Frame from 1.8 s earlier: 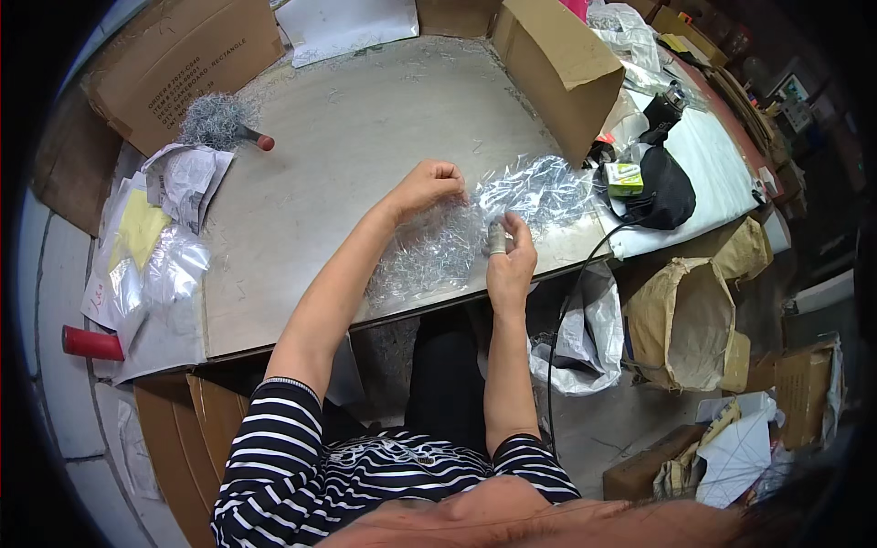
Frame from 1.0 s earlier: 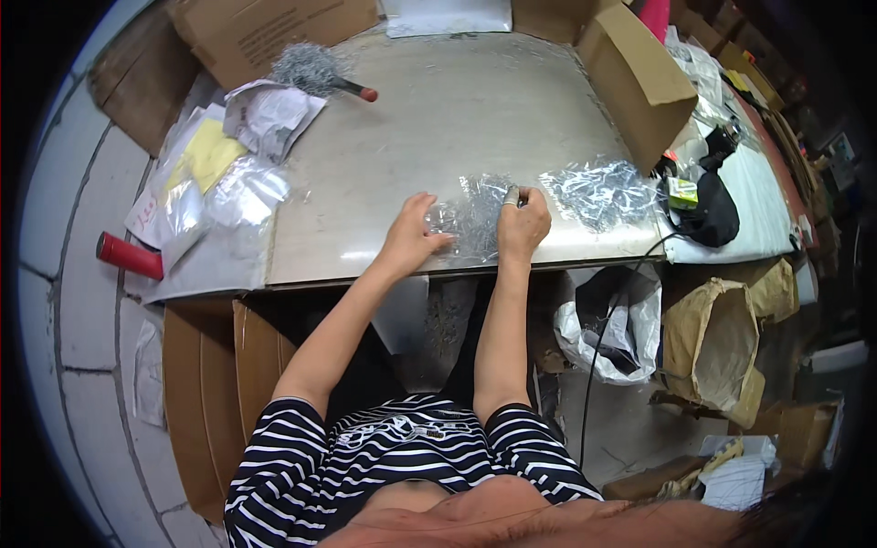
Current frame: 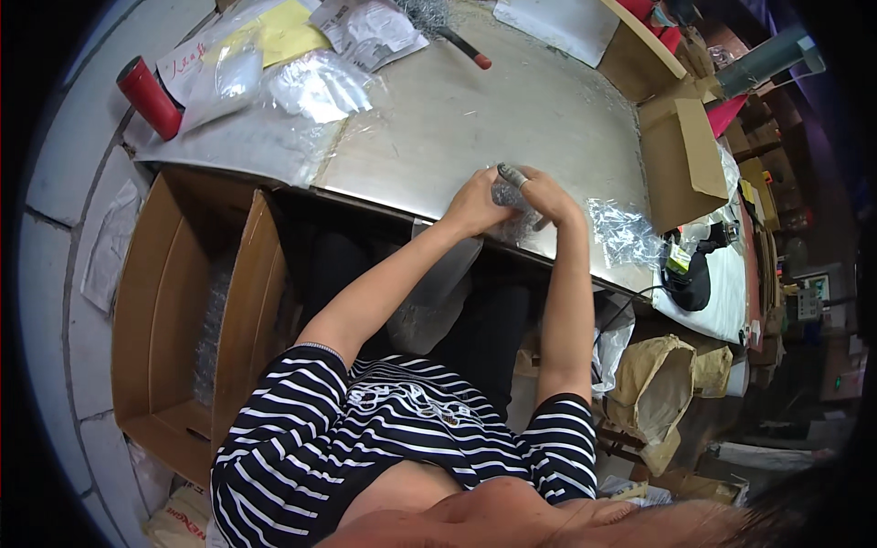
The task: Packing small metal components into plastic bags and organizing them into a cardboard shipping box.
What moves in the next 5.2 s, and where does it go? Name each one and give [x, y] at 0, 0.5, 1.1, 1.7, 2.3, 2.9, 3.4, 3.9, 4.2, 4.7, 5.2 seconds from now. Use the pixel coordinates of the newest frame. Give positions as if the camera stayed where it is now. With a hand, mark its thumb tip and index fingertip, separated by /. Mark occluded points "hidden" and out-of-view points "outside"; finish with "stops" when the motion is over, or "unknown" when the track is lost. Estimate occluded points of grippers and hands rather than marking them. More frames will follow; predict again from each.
bunch of small clear bags of metal parts: [510, 195] [498, 184] [536, 192] [569, 207] [557, 207] [497, 175] [217, 246] [257, 248] [254, 246] hidden hidden
left hand: [515, 213]/[503, 168] [507, 210]/[488, 164] [230, 237]/[232, 239] [271, 278]/[272, 266] [281, 273]/[281, 263] [278, 272]/[271, 256] [278, 264]/[274, 250] [280, 270]/[278, 260] [285, 272]/[283, 262] [246, 279]/[240, 269] [249, 279]/[240, 265]
right hand: [509, 177]/[510, 179] [508, 192]/[506, 174] [555, 208]/[544, 179] [580, 227]/[579, 195] [566, 221]/[567, 191] [480, 195]/[504, 169] [219, 242]/[217, 232] [260, 254]/[259, 242] [259, 261]/[263, 255] [267, 258]/[270, 257] [221, 243]/[224, 243]

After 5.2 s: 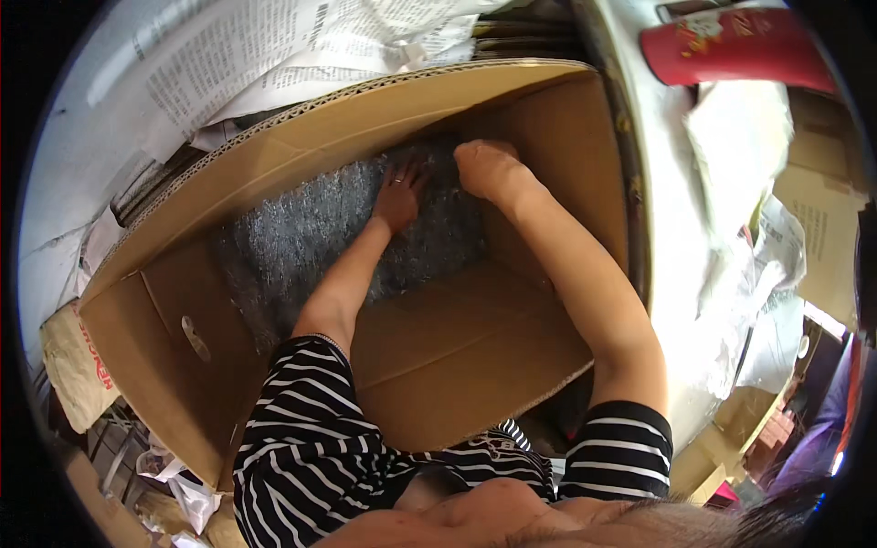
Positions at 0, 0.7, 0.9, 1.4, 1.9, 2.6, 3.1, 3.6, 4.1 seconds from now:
newspaper sheet with color photo: hidden hidden hidden hidden [98, 269] [98, 269] [98, 269] [98, 269] [115, 251]
left hand: [423, 194]/[431, 170] [448, 189]/[452, 161] [420, 176]/[417, 145] [429, 182]/[424, 156] [460, 196]/[458, 161] [316, 238]/[325, 208] [110, 379]/[104, 371] [178, 442]/[173, 437] [80, 285]/[69, 270]
right hand: [472, 174]/[472, 173] [532, 336]/[534, 304] [533, 335]/[542, 303] [531, 335]/[535, 302] [523, 335]/[528, 304] [519, 320]/[530, 287] [524, 293]/[535, 265] [541, 255]/[543, 234] [538, 282]/[543, 260]

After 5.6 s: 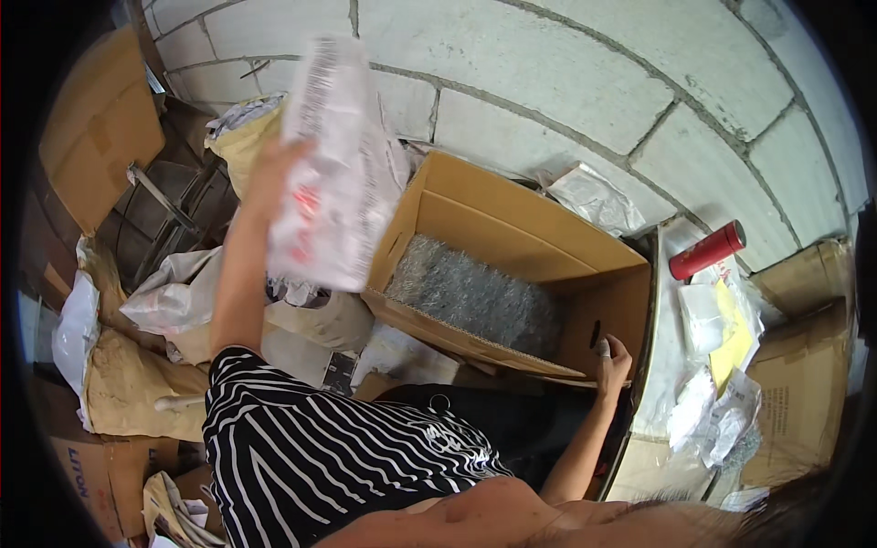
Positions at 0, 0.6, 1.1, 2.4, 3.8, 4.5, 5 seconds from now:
newspaper sheet with color photo: [336, 171] [542, 285] [581, 335] [622, 402] [619, 394] [617, 382] [609, 340]
left hand: [314, 150]/[323, 149] [523, 415]/[550, 378] [489, 369]/[522, 360] [538, 374]/[550, 381] [536, 408]/[572, 414] [570, 404]/[590, 403] [544, 361]/[566, 357]
right hand: [599, 341]/[602, 335] [589, 366]/[583, 365] [628, 439]/[632, 429] [547, 515]/[570, 504] [584, 538]/[583, 544] [563, 467]/[568, 464] outside

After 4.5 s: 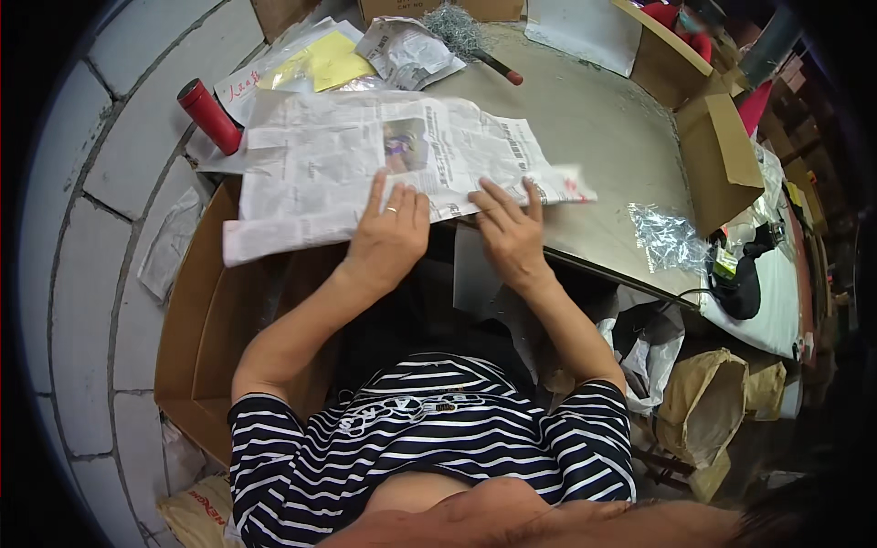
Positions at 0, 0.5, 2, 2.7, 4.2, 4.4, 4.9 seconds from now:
newspaper sheet with color photo: [397, 164] [373, 206] [273, 240] [302, 273] [310, 277] [311, 277] [308, 269]
left hand: [415, 219]/[416, 198] [365, 257]/[361, 233] [298, 270]/[278, 250] [298, 319]/[284, 309] [362, 357]/[349, 327] [361, 367]/[350, 335] [344, 360]/[337, 344]
right hand: [485, 219]/[481, 214] [606, 208]/[613, 192] [340, 258]/[342, 261] [376, 300]/[378, 301] [376, 301]/[372, 301] [377, 300]/[371, 299] [351, 282]/[351, 279]

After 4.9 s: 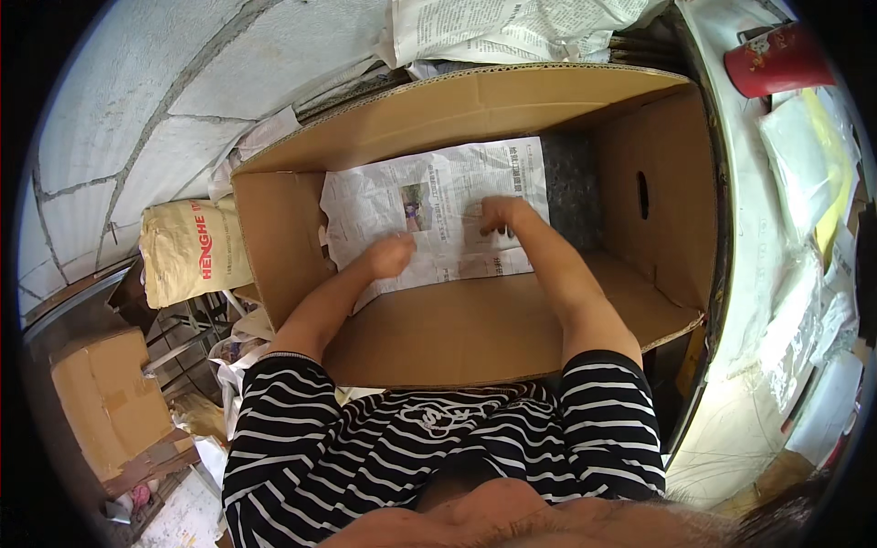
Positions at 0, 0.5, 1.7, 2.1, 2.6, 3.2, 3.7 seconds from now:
left hand: [399, 266]/[415, 245] [389, 229]/[383, 192] [434, 184]/[426, 156] [479, 153]/[488, 134] [673, 544]/[683, 534] outside [638, 540]/[677, 530]
right hand: [485, 238]/[492, 231] [560, 237]/[554, 224] [580, 491]/[593, 488] outside outside outside outside

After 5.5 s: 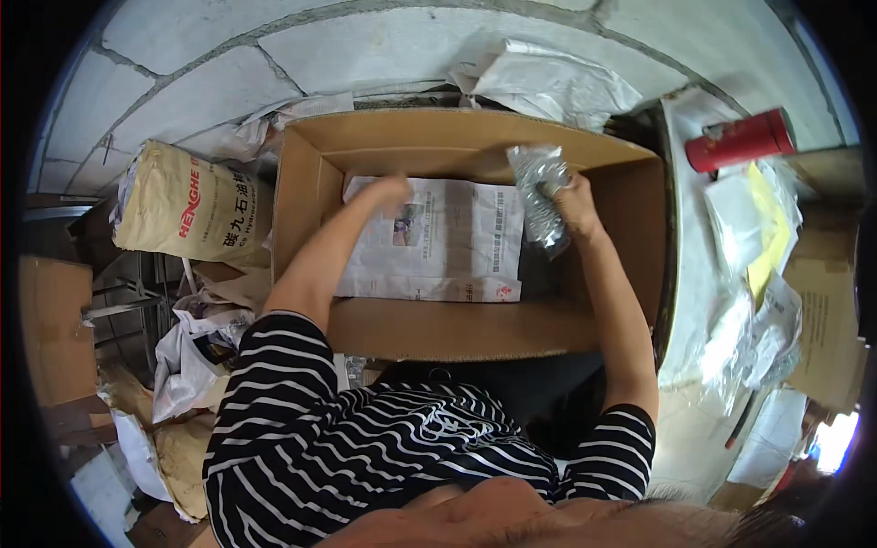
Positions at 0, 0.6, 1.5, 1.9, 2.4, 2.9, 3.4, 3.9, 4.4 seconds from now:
bunch of small clear bags of metal parts: [541, 199] [508, 232] [514, 238] [514, 238] hidden hidden hidden hidden hidden
red thermos bottle: [740, 141] [740, 141] [740, 141] [740, 141] [740, 141] [740, 141] [744, 158] [756, 467] outside
left hand: [430, 193]/[429, 195] [378, 246]/[366, 211] [458, 263]/[459, 253] [453, 272]/[469, 261] [510, 260]/[517, 249] [681, 300]/[689, 283] [751, 155]/[738, 117] [736, 443]/[767, 409] outside
right hand: [557, 197]/[556, 185] [504, 226]/[518, 217] [580, 228]/[580, 223] [614, 369]/[628, 354] [567, 511]/[582, 508] [550, 524]/[560, 522] [600, 508]/[613, 506] [620, 492]/[656, 494] [544, 536]/[588, 519]

